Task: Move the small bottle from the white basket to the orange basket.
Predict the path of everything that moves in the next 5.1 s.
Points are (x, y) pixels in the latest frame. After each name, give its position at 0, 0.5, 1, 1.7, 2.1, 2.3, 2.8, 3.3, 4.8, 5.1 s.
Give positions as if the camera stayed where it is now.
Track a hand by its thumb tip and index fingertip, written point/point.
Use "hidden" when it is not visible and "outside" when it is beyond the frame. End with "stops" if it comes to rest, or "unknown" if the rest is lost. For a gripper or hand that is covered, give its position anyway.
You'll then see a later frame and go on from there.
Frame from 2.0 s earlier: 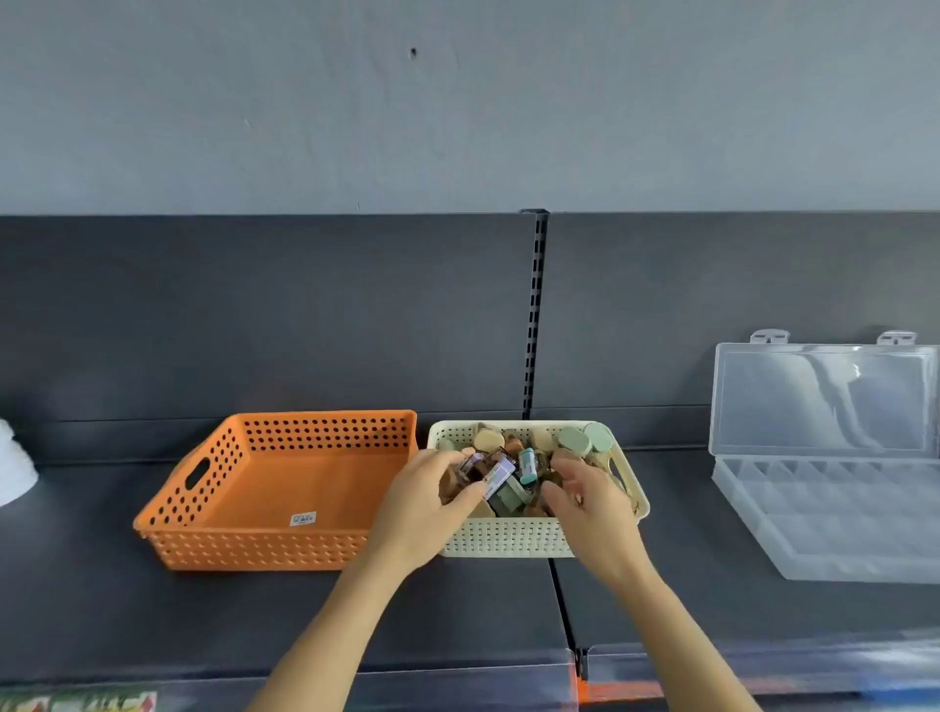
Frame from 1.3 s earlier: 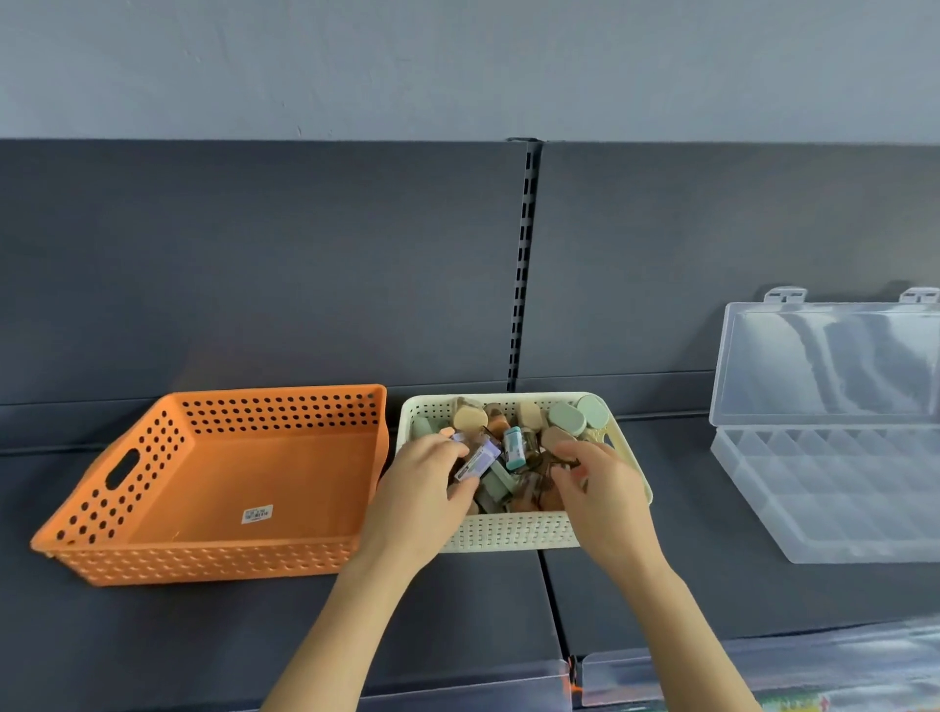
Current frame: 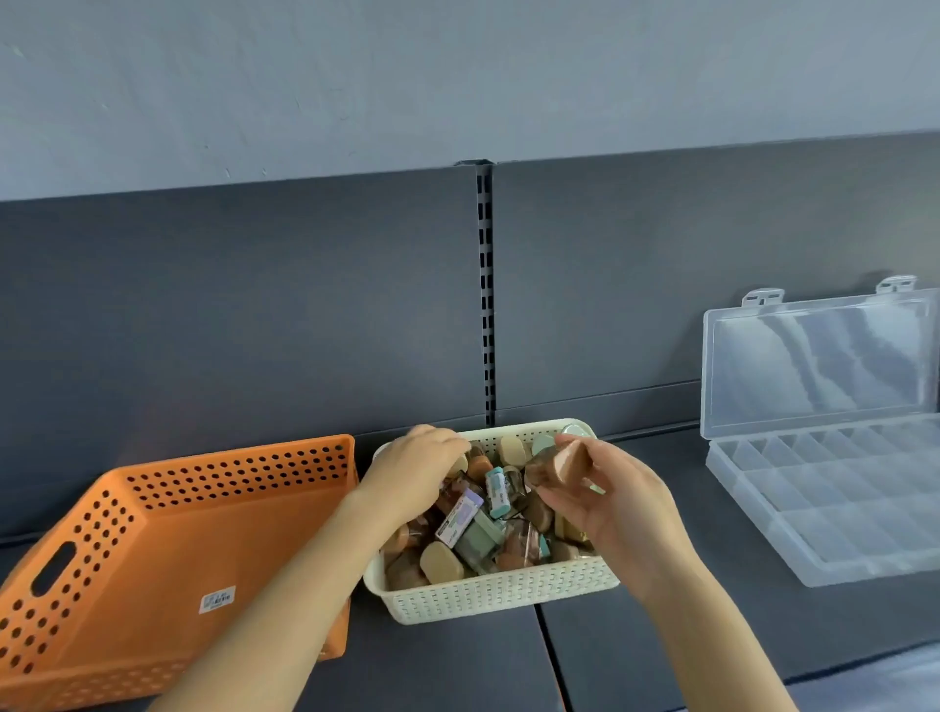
small brown bottle: (558, 465) (518, 468) (434, 452) (354, 493) (314, 514) stops
small bottle with beige lid: (457, 464) (465, 464) (371, 436) (284, 500) (281, 504) stops
small brown bottle: (397, 539) (397, 539) (397, 539) (397, 539) (397, 539) (397, 539) (403, 506) (364, 490) (213, 566) (216, 557)
left hand: (434, 463)/(475, 434) (431, 463)/(470, 451) (379, 456)/(391, 407) (299, 529)/(296, 474) (339, 470)/(344, 425) (411, 508)/(421, 460) (413, 509)/(433, 471) (380, 495)/(385, 434) (256, 515)/(272, 454) (340, 489)/(357, 437)
right hand: (579, 448)/(551, 449) (529, 464)/(519, 445) (430, 455)/(440, 424) (315, 508)/(316, 489) (419, 456)/(406, 427) (473, 462)/(457, 440) (491, 471)/(486, 461) (437, 500)/(441, 485) (280, 536)/(277, 509) (406, 474)/(402, 450)

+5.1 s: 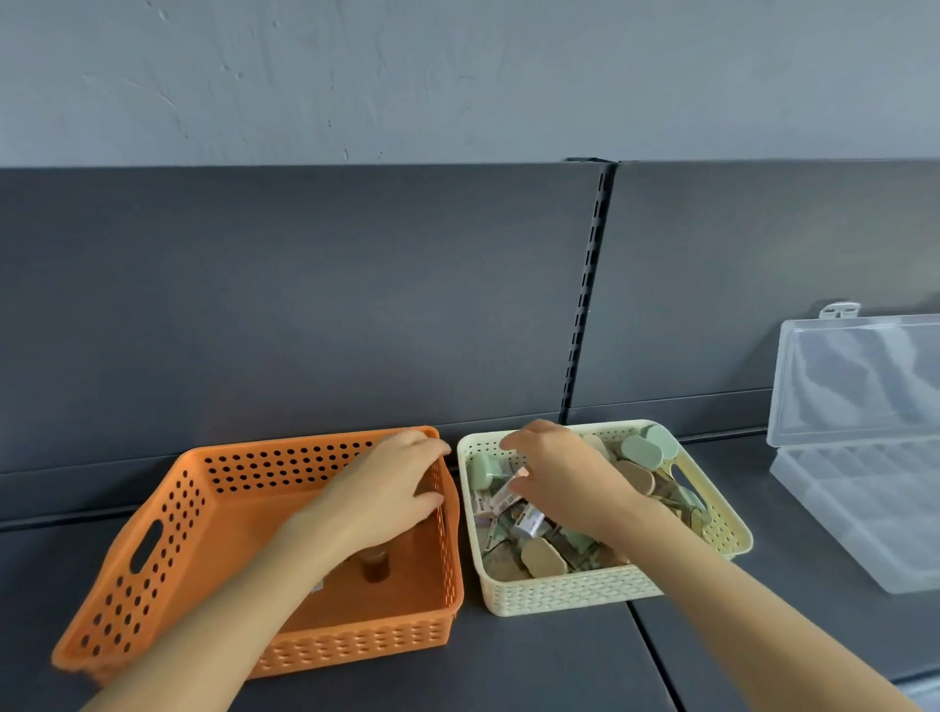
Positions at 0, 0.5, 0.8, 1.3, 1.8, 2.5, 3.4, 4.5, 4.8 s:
small bottle with green lid: (486, 470) hidden hidden hidden (446, 455) (283, 551) (298, 565) stops
small bottle with green lid: (580, 533) (580, 533) (580, 533) (576, 541) (537, 479) (370, 575) hidden hidden hidden
small bottle with beige lid: (542, 558) (542, 558) (542, 558) (542, 558) (542, 558) (542, 558) (542, 558) (553, 555) (555, 526)
left hand: (449, 480)/(461, 428) (488, 490)/(502, 459) (484, 477)/(500, 459) (488, 471)/(500, 457) (452, 462)/(460, 427) (291, 568)/(304, 537) (484, 529)/(503, 483) (550, 558)/(580, 538) (561, 542)/(572, 506)
right hand: (512, 467)/(503, 443) (585, 512)/(584, 490) (579, 529)/(576, 497) (591, 536)/(569, 505) (534, 477)/(528, 446) (371, 580)/(364, 558) (541, 497)/(531, 476) (664, 476)/(611, 452) (655, 458)/(626, 427)

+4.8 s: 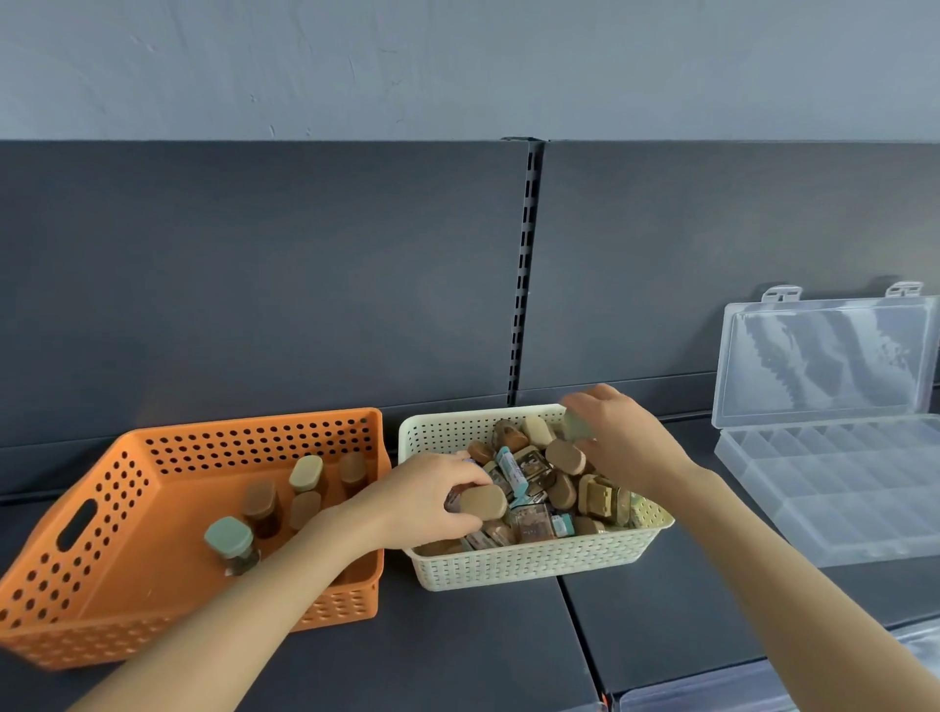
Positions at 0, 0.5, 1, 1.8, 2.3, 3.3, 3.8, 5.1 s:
small bottle with beige lid: (480, 502) (292, 431) (177, 508) stops
small bottle with green lid: (577, 426) (386, 410) (234, 452) (234, 467) (234, 475) stops
small olive bottle with label: hidden hidden hidden hidden hidden (535, 466) (520, 453) (235, 489)
small bottle with tan lid: (566, 457) (566, 457) (566, 457) (566, 457) (573, 448) (588, 429) (586, 431) (281, 439)
left hand: (484, 517)/(500, 483) (300, 446)/(305, 419) (181, 517)/(173, 502) (287, 466)/(290, 420) (460, 482)/(466, 431) (556, 476)/(534, 437) (537, 472)/(524, 422) (239, 503)/(235, 440)
right hand: (587, 437)/(561, 407) (383, 423)/(381, 378) (225, 467)/(235, 439) (325, 454)/(331, 422) (532, 449)/(526, 419) (593, 435)/(582, 406) (590, 438)/(580, 412) (274, 447)/(269, 421)

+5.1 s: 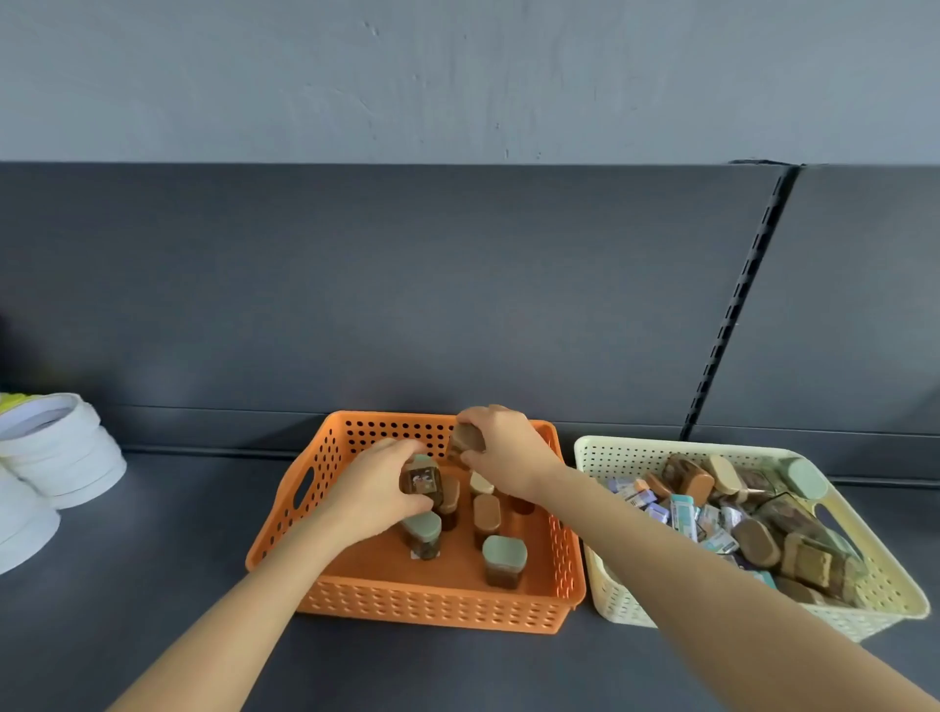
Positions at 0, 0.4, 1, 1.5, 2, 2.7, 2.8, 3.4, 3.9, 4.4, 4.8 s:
small bottle with tan lid: (467, 439) (452, 458) (454, 463) stops
small bottle with tan lid: (610, 567) (610, 567) (610, 567) (610, 567) (625, 558) (563, 467) (516, 453) (375, 527) (368, 545) (366, 538) (366, 538)
small brown bottle: (714, 574) (714, 574) (714, 574) (714, 574) (707, 569) (649, 475) (614, 465) (468, 498) (457, 530) (464, 545) (464, 545)
left hand: (434, 493)/(429, 434) (426, 487)/(416, 422) (573, 477)/(558, 414) (647, 564)/(656, 547) (645, 578)/(663, 562) (580, 468)/(584, 440) (533, 462)/(537, 434) (372, 535)/(382, 514) (386, 520)/(394, 475) (436, 496)/(441, 460) (569, 490)/(570, 455)
right hand: (467, 446)/(460, 421) (449, 456)/(454, 451) (609, 457)/(604, 425) (738, 528)/(713, 508) (723, 575)/(680, 536) (660, 477)/(648, 456) (623, 466)/(618, 449) (465, 508)/(470, 467) (454, 539)/(440, 511) (484, 529)/(472, 488) (648, 498)/(633, 473)

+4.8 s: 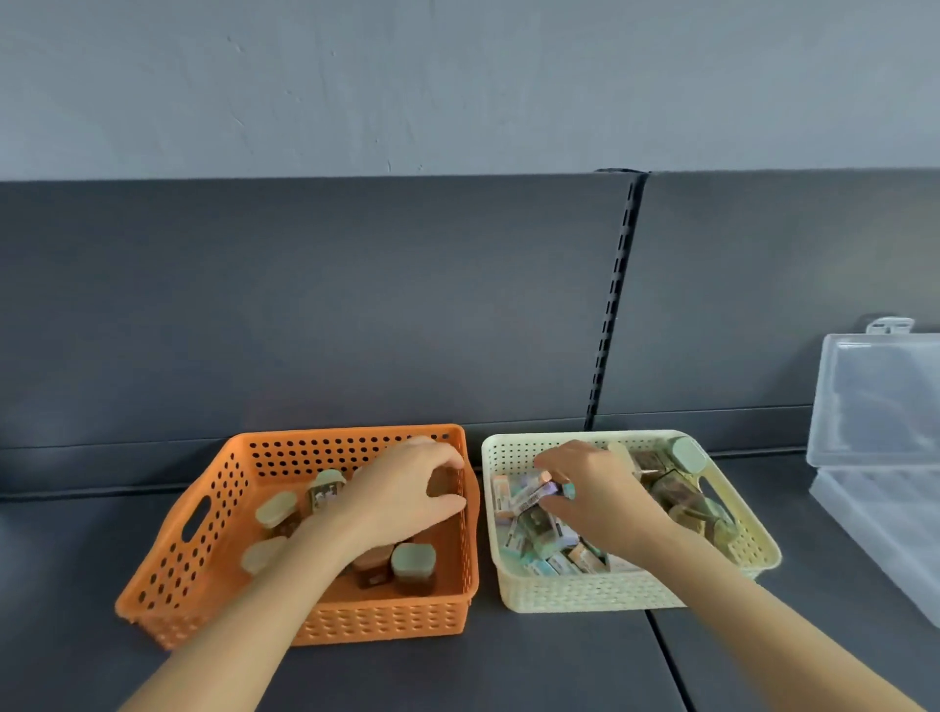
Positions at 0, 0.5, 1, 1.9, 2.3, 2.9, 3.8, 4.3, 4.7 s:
small brown bottle: (593, 468) (593, 468) (604, 472) (576, 450) (434, 455) (358, 513) (368, 522) stops
small bottle with beige lid: (690, 531) (690, 531) (693, 528) (647, 458) (510, 460) (432, 514) (436, 522) stops
small bottle with tan lid: (650, 519) (650, 519) (650, 519) (650, 519) (650, 519) (650, 519) (650, 519) (650, 517) (667, 477)
left hand: (469, 489)/(472, 455) (609, 499)/(607, 470) (601, 484)/(622, 436) (582, 459)/(579, 421) (442, 462)/(440, 423) (374, 529)/(388, 468) (570, 508)/(584, 476) (599, 510)/(584, 493) (606, 513)/(603, 484)
right hand: (546, 489)/(534, 466) (687, 505)/(672, 481) (692, 531)/(689, 520) (646, 449)/(642, 424) (490, 453)/(493, 431) (446, 508)/(426, 497) (643, 504)/(643, 506) (652, 533)/(647, 519) (664, 487)/(659, 476)

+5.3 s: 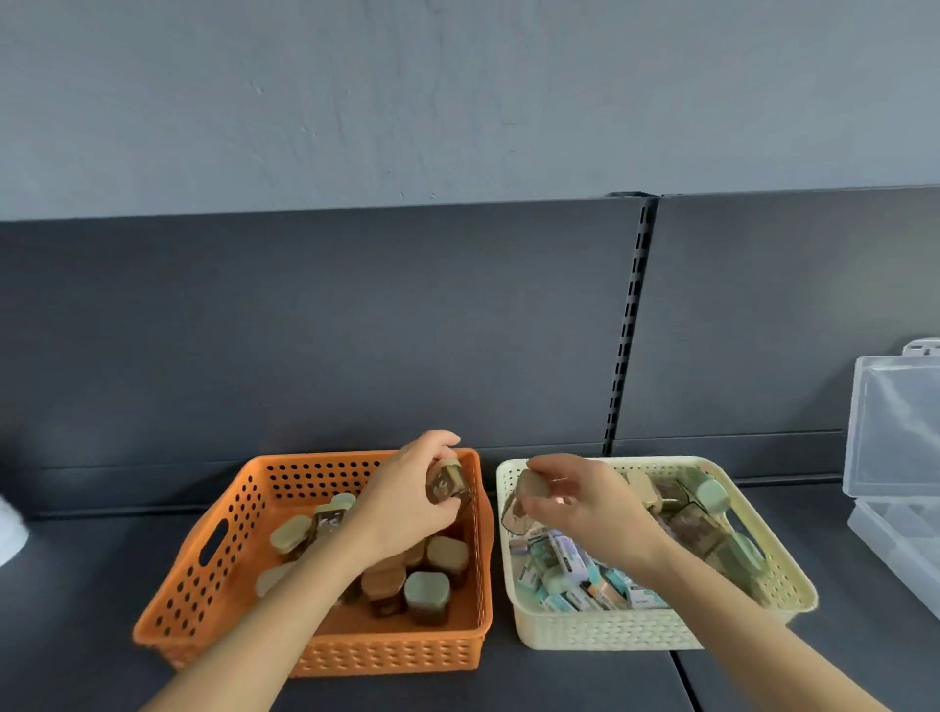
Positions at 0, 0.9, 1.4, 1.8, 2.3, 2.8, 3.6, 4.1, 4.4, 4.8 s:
small olive bottle with label: (446, 480) (415, 507) (398, 521) stops
small bottle with tan lid: (526, 499) (480, 513) (457, 519) stops
small bottle with beige lid: (642, 490) (642, 490) (642, 490) (640, 491) (574, 474) (383, 468) (362, 483) (350, 491) stops
small bottle with green lid: (709, 495) (709, 495) (709, 495) (706, 486) (666, 471) (480, 477) (436, 479) stops
left hand: (459, 497)/(461, 432) (474, 501)/(479, 450) (614, 509)/(610, 464) (650, 504)/(646, 456) (596, 482)/(594, 435) (403, 477)/(403, 442) (429, 469)/(422, 430) (584, 506)/(578, 463) (647, 510)/(643, 468) (651, 510)/(635, 491)
right hand: (534, 497)/(534, 497) (547, 493)/(539, 448) (696, 508)/(678, 468) (707, 499)/(692, 461) (671, 463)/(654, 441) (494, 463)/(477, 453) (474, 479)/(463, 454) (673, 522)/(646, 507) (705, 516)/(693, 486) (694, 526)/(676, 504)

